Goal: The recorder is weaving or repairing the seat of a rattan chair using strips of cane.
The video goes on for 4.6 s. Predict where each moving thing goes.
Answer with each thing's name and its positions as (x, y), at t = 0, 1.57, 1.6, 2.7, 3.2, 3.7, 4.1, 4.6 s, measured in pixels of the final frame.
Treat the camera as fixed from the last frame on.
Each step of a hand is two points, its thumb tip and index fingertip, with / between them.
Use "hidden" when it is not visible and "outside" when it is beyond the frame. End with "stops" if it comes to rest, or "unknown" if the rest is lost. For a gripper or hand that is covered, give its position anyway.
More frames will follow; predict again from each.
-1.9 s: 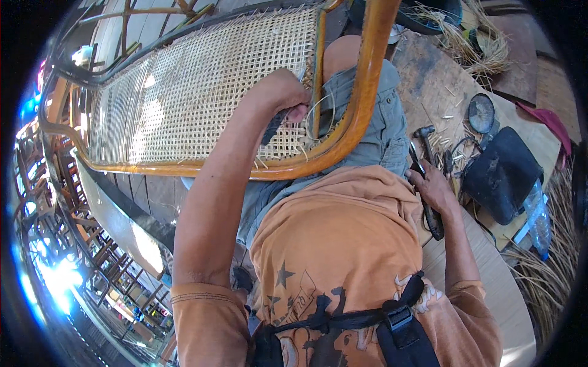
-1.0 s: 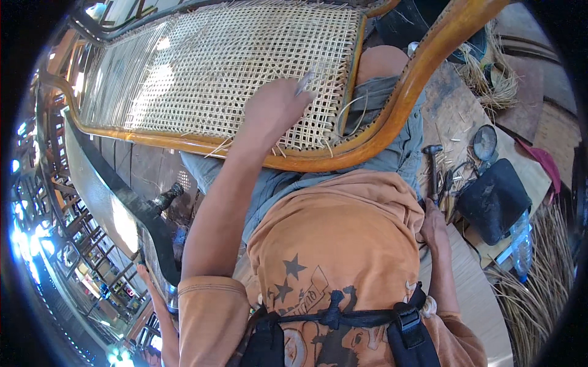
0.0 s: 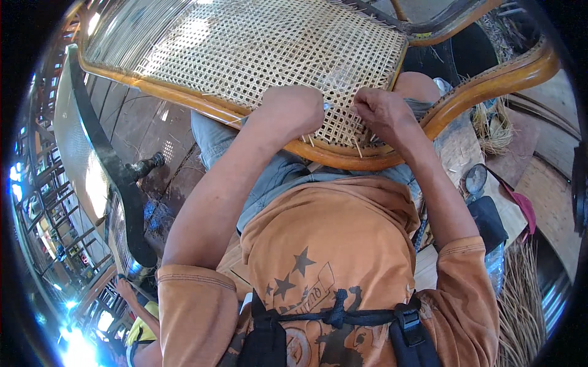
knife with thick dark wrapped handle: (317, 108) (314, 88) (312, 88) (283, 92) (339, 97) (304, 100) (295, 80) (290, 91)
thin cane strip: (354, 110) hidden hidden (358, 113) (370, 117) (360, 116) (364, 113) (362, 117)
left hand: (315, 111)/(305, 110) (343, 114)/(340, 112) (343, 114)/(339, 112) (328, 112)/(329, 110) (341, 112)/(326, 107) (329, 97)/(316, 98) (334, 104)/(333, 101) (334, 111)/(330, 108)
right hand: (357, 108)/(361, 107) (361, 119)/(359, 119) (361, 119)/(359, 119) (362, 116)/(364, 116) (372, 116)/(374, 115) (360, 116)/(367, 121) stops

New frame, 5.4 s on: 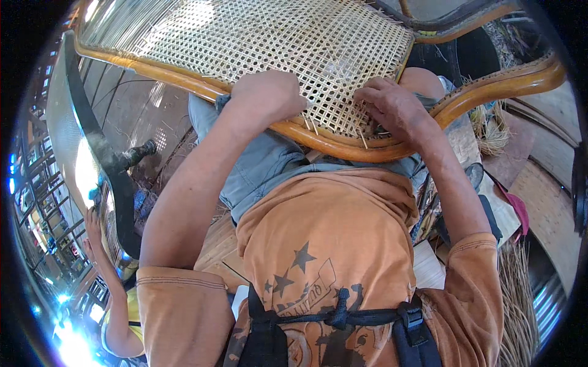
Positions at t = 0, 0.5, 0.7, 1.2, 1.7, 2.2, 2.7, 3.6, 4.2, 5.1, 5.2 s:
knife with thick dark wrapped handle: (262, 103) (244, 103) (252, 100) (264, 97) (243, 92) (236, 122) (239, 121) (346, 101) (325, 98) (296, 91) (302, 85)
thin cane strip: (358, 103) (355, 97) (356, 101) (355, 104) (364, 99) (356, 99) (307, 105) (373, 94) (391, 127) (321, 81) (328, 75)
left hand: (305, 104)/(279, 100) (316, 102)/(294, 98) (321, 100)/(300, 98) (326, 98)/(313, 94) (305, 90)/(291, 90) (278, 108)/(256, 116) (287, 107)/(259, 115) (344, 99)/(329, 92) (331, 106)/(313, 113) (305, 98)/(286, 98) (313, 92)/(294, 93)
right hand: (368, 106)/(360, 98) (376, 110)/(360, 102) (376, 110)/(361, 103) (364, 109)/(360, 104) (372, 102)/(372, 97) (363, 97)/(365, 95) (315, 103)/(312, 100) (379, 90)/(391, 96) (376, 96)/(391, 104) (331, 85)/(323, 78) (331, 82)/(323, 75)

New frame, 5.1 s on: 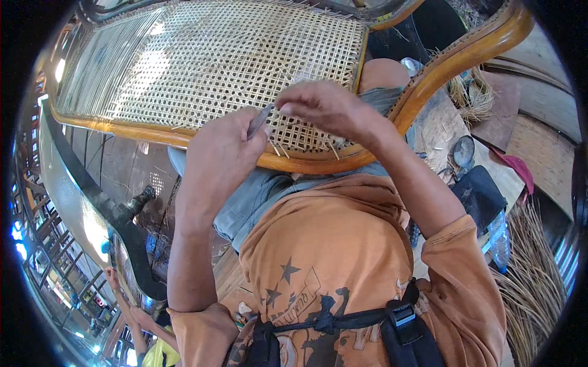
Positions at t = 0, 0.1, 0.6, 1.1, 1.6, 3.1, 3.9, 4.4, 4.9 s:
knife with thick dark wrapped handle: (255, 125) (259, 119) (277, 112) (245, 112) (247, 126) (269, 131) (231, 123) (289, 112) (298, 124)
thin cane strip: (278, 106) (282, 99) (317, 118) (322, 120) (325, 118) (311, 96) (368, 122) (315, 122) (314, 120)
left hand: (264, 130)/(248, 134) (269, 123)/(254, 127) (282, 118)/(268, 117) (291, 119)/(290, 118) (295, 127)/(291, 126) (273, 135)/(258, 138) (293, 119)/(280, 119) (293, 127)/(282, 132) (296, 132)/(284, 137)
right hand: (287, 108)/(280, 102) (285, 107)/(278, 100) (314, 117)/(320, 111) (326, 121)/(335, 122) (325, 120)/(333, 117) (313, 97)/(313, 97) (386, 113)/(383, 107) (319, 118)/(322, 117) (318, 112)/(324, 110)

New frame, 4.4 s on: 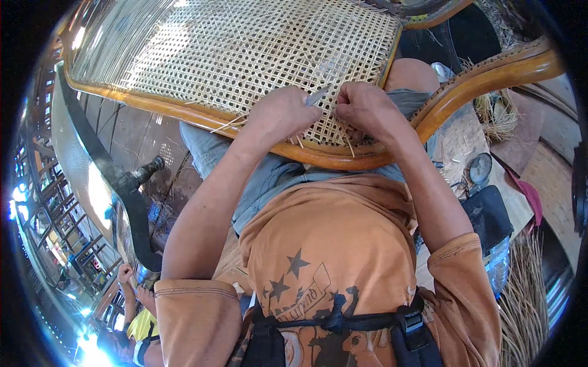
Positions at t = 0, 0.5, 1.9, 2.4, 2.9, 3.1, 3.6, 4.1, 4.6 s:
knife with thick dark wrapped handle: (311, 100) (318, 113) (384, 144) (368, 156) (372, 163) (373, 163) (373, 164) (368, 127) (243, 176)
left hand: (312, 116)/(300, 119) (314, 121)/(302, 124) (305, 118)/(291, 115) (318, 121)/(299, 125) (319, 115)/(301, 123) (313, 116)/(303, 123) (309, 121)/(303, 130) (307, 128)/(299, 135) (223, 151)/(253, 149)
right hand: (341, 110)/(344, 109) (340, 104)/(347, 103) (376, 152)/(385, 140) (367, 159)/(371, 162) (368, 150)/(369, 158) (369, 152)/(371, 160) (370, 153)/(372, 162) (366, 132)/(369, 131) (298, 125)/(297, 112)

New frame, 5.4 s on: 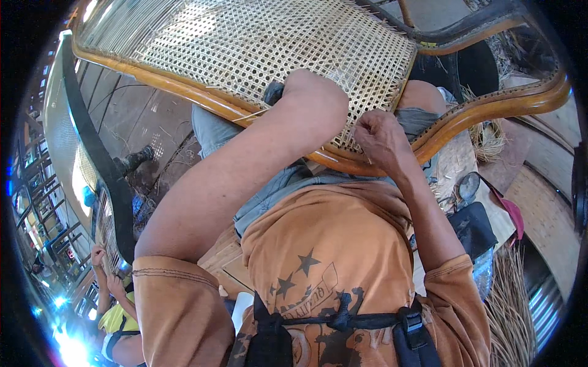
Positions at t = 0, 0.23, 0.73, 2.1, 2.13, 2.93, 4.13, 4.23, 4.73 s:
knife with thick dark wrapped handle: (277, 94) (295, 88) (302, 87) (245, 143) (246, 141) (281, 100) (245, 155) (248, 144) (259, 97)
thin cane strip: (354, 133) hidden hidden (340, 110) (333, 108) hidden (327, 124) (320, 121) (329, 136)
left hand: (324, 115)/(318, 115) (331, 116)/(327, 115) (332, 129)/(334, 120) (290, 132)/(267, 137) (292, 132)/(268, 136) (323, 124)/(317, 123) (285, 141)/(261, 149) (301, 133)/(274, 136) (310, 118)/(303, 118)
right hand: (357, 129)/(361, 130) (360, 128)/(363, 131) (362, 132)/(362, 133) (341, 110)/(344, 107) (337, 106)/(338, 103) (348, 131)/(350, 133) (333, 121)/(338, 115) (328, 116)/(328, 111) (335, 134)/(341, 135)

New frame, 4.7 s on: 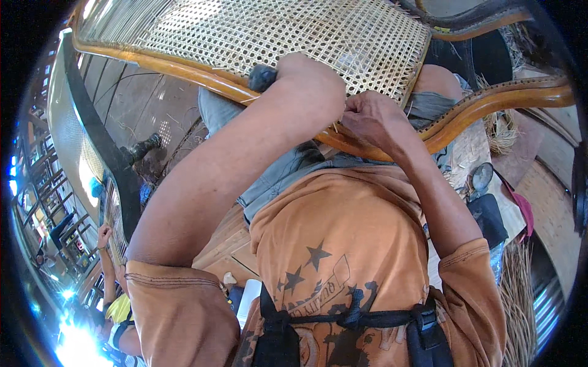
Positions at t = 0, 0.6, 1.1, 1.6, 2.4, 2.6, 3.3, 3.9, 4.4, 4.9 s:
knife with thick dark wrapped handle: (265, 79) (279, 69) (264, 91) (233, 71) (311, 110) (308, 111) (307, 99) (323, 66) (322, 77) (315, 87)
thin cane strip: (340, 119) hidden hidden (336, 114) (387, 129) (408, 114) (407, 101) (372, 71) (390, 79) (380, 85)
left hand: (320, 100)/(312, 100) (324, 104)/(322, 104) (317, 113)/(312, 112) (306, 99)/(293, 89) (323, 117)/(300, 117) (320, 113)/(295, 118) (320, 99)/(300, 105) (334, 71)/(316, 65) (338, 78)/(325, 76) (332, 102)/(321, 104)
right hand: (346, 117)/(353, 118) (345, 118)/(352, 118) (348, 116)/(351, 119) (348, 115)/(349, 112) (403, 131)/(395, 123) (419, 118)/(413, 108) (419, 116)/(413, 112) (402, 77)/(402, 71) (432, 76)/(422, 65) (408, 65)/(399, 65)

